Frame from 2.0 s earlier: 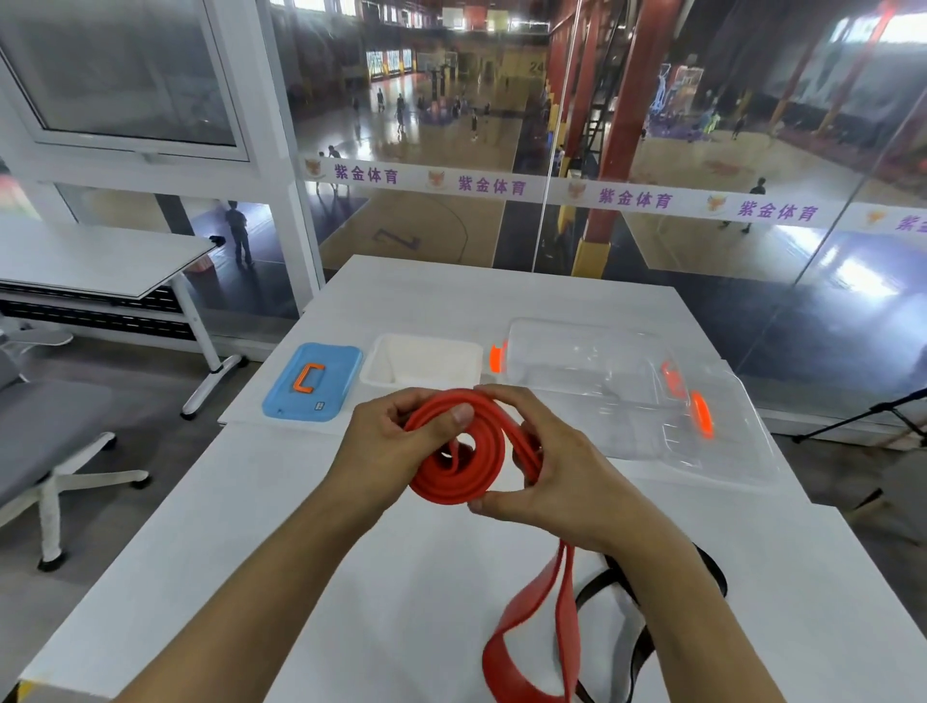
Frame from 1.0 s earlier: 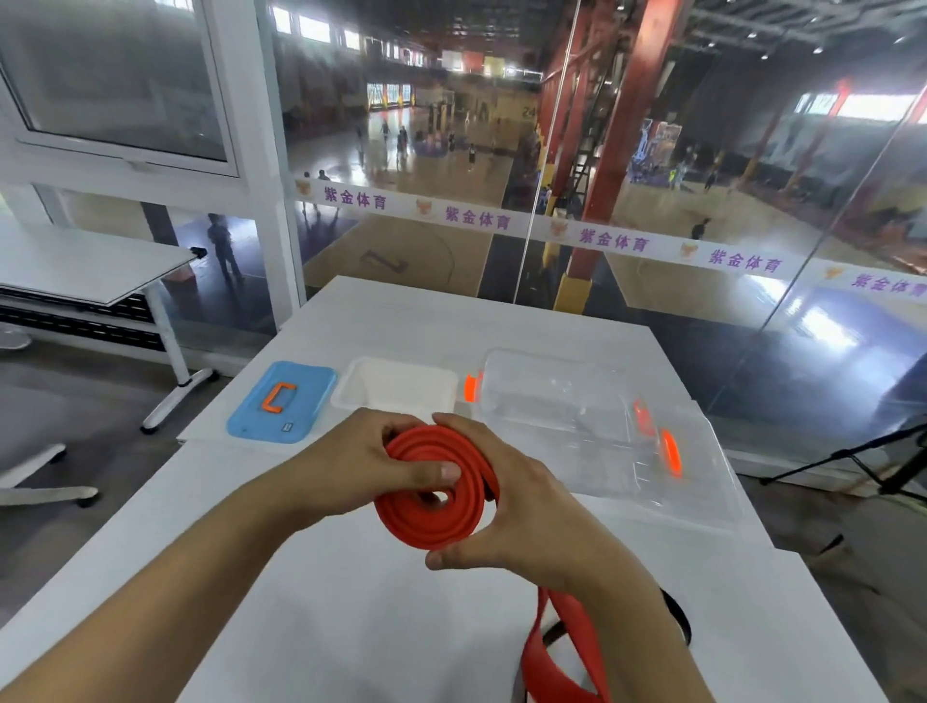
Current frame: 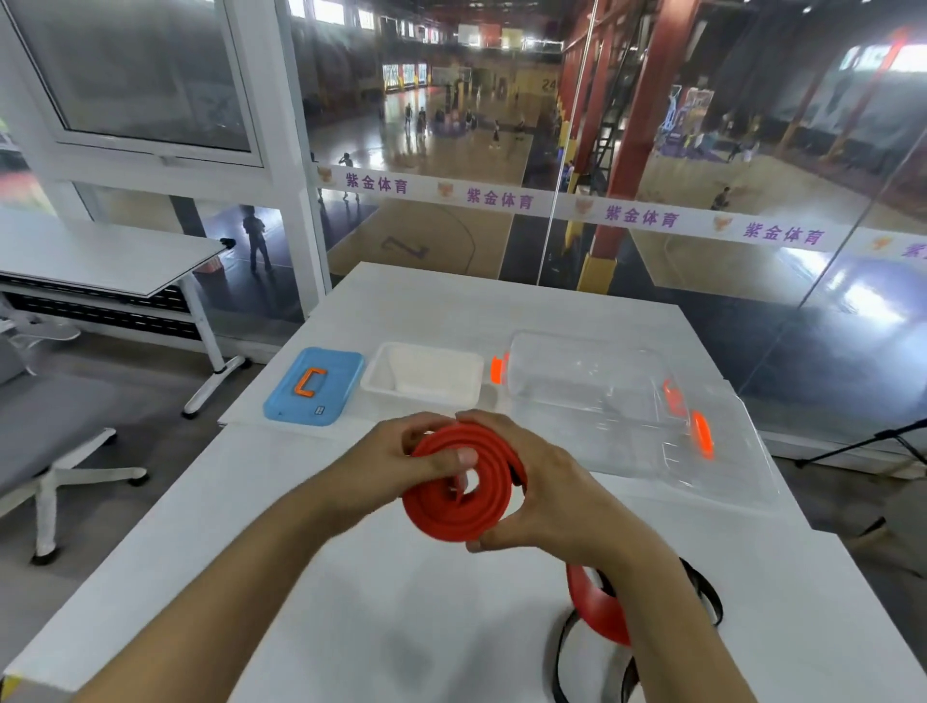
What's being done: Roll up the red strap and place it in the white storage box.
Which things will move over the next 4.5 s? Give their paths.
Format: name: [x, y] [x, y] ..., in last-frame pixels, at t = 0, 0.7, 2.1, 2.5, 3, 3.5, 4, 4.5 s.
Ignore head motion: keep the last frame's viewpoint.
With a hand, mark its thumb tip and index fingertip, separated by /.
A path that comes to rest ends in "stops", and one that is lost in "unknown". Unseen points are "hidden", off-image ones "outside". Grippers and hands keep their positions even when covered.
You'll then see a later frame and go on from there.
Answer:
red strap: [459, 484] [467, 437] [464, 462] [436, 407] [428, 367] [429, 391] [429, 382] [447, 389]
left hand: [479, 454]/[474, 439] [451, 393]/[449, 410] [449, 454]/[442, 460] [416, 402]/[420, 401] [413, 361]/[409, 365] [415, 384]/[413, 383] [417, 374]/[416, 374] [433, 402]/[435, 396]
right hand: [471, 548]/[460, 419] [440, 513]/[493, 387] [478, 461]/[489, 459] [445, 405]/[453, 407] [433, 362]/[445, 359] [436, 387]/[448, 384] [436, 376]/[442, 368] [461, 402]/[464, 383]

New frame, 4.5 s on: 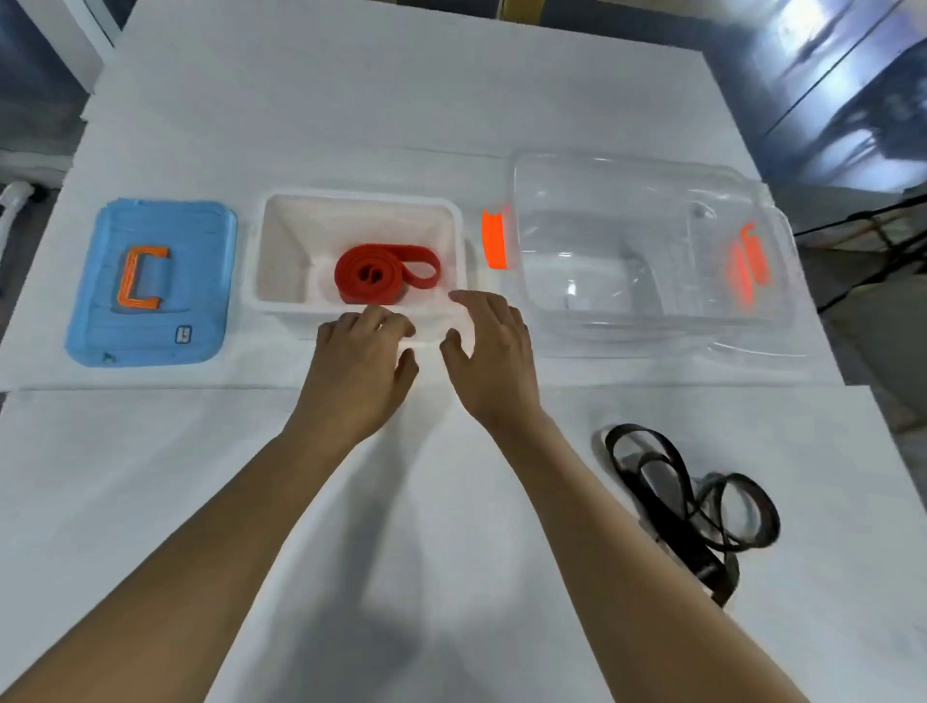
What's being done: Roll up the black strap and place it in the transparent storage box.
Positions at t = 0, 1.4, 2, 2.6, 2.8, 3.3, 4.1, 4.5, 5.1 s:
black strap: [688, 510] [672, 536] [673, 387] [723, 174] [710, 83] [693, 123] [669, 187] [644, 198] [626, 267]
left hand: [406, 353]/[406, 335] outside outside unknown
right hand: [457, 341]/[455, 300] [684, 632]/[686, 604] outside/[887, 558] unknown

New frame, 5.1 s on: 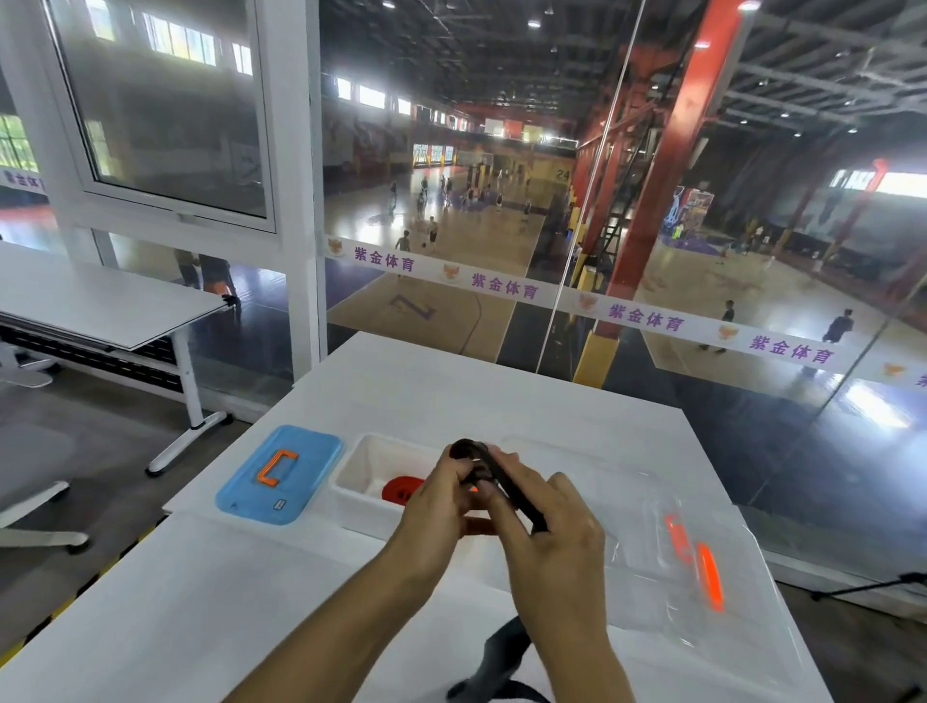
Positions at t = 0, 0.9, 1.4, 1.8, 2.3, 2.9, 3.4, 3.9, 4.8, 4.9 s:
black strap: [490, 468] [509, 486] [499, 499] [507, 482] [496, 507] [524, 501] [503, 519] [510, 492] [486, 484] [474, 467]
left hand: [469, 460]/[517, 458] [500, 495]/[511, 475] [508, 501]/[514, 496] [501, 484]/[512, 479] [507, 494]/[517, 490] [526, 476]/[535, 472] [511, 529]/[521, 511] [507, 486]/[520, 471] [501, 462]/[508, 460] [483, 439]/[492, 440]
right hand: [484, 487]/[489, 443] [494, 519]/[497, 448] [483, 520]/[494, 455] [489, 503]/[504, 445] [487, 522]/[475, 444] [501, 505]/[531, 457] [492, 537]/[481, 463] [493, 543]/[509, 473] [496, 537]/[505, 487] [520, 543]/[521, 531]

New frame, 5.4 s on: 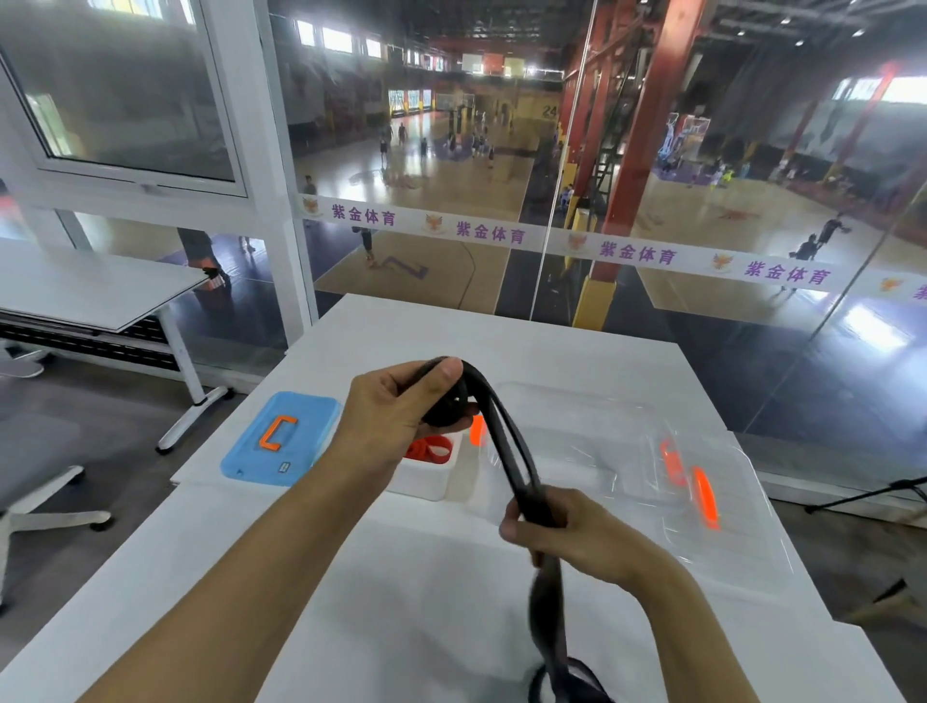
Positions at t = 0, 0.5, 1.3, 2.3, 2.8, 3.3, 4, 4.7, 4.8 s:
black strap: [452, 397] [469, 416] [477, 470] [479, 477] [478, 484] [489, 460] [466, 500] [496, 476] [495, 474]
left hand: [453, 365]/[463, 370] [490, 388]/[488, 393] [478, 464]/[482, 452] [473, 460]/[486, 456] [484, 478]/[496, 450] [484, 441]/[491, 432] [472, 478]/[486, 467] [481, 448]/[498, 454] [477, 453]/[500, 458]
right hand: [497, 531]/[510, 529] [444, 453]/[484, 365] [469, 490]/[457, 414] [466, 505]/[472, 420] [476, 530]/[482, 460] [457, 493]/[511, 419] [457, 536]/[460, 433] [459, 499]/[511, 427] [463, 499]/[505, 426]

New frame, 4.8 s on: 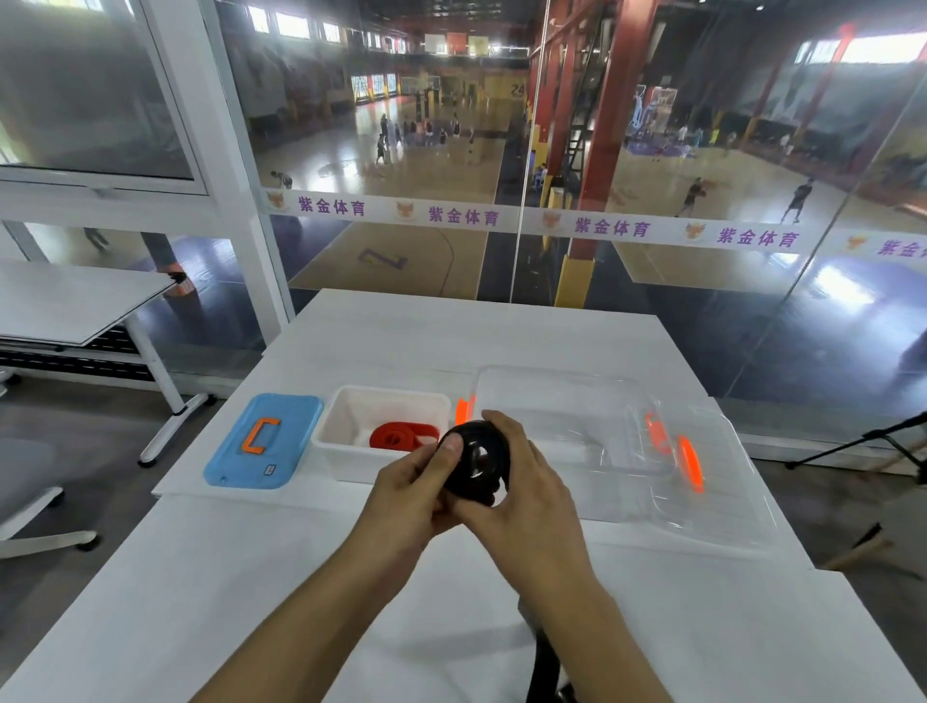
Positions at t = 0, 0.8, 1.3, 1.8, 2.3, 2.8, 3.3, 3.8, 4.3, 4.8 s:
black strap: [477, 459] [462, 471] [466, 407] [482, 438] [491, 453] [506, 379] [512, 378] [505, 387] [503, 351] [509, 461]
left hand: [456, 439]/[481, 442] [459, 445]/[473, 440] [452, 381]/[463, 385] [470, 417]/[487, 420] [505, 423]/[512, 422] [502, 343]/[509, 350] [517, 330]/[520, 368] [545, 349]/[537, 351] [511, 314]/[512, 317] [512, 436]/[514, 419]
right hand: [445, 487]/[483, 410] [456, 511]/[461, 433] [439, 469]/[492, 372] [473, 485]/[478, 385] [487, 501]/[489, 400] [462, 429]/[520, 323] [498, 437]/[493, 317] [512, 438]/[485, 319] [465, 423]/[528, 294] [512, 508]/[509, 405]

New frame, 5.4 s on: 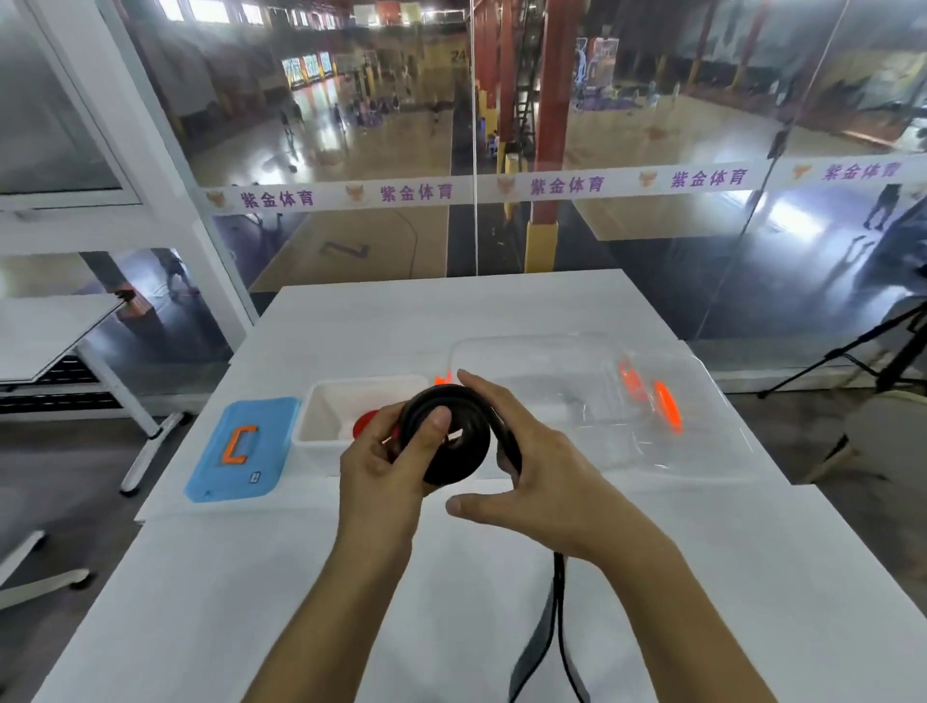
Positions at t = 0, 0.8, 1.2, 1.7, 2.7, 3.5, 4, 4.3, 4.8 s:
black strap: [446, 433] [467, 491] [472, 447] [462, 480] [474, 471] [452, 429] [479, 433] [494, 417] [504, 445]
left hand: [439, 415]/[437, 400] [464, 457]/[479, 455] [460, 417]/[471, 415] [490, 447]/[493, 442] [487, 421]/[493, 435] [435, 393]/[454, 397] [495, 397]/[489, 396] [480, 383]/[483, 391] [512, 426]/[510, 422]
right hand: [451, 502]/[459, 374] [483, 546]/[439, 427] [448, 511]/[474, 388] [472, 534]/[435, 410] [479, 528]/[458, 412] [448, 481]/[459, 375] [493, 483]/[483, 378] [473, 465]/[503, 368] [524, 492]/[497, 404]

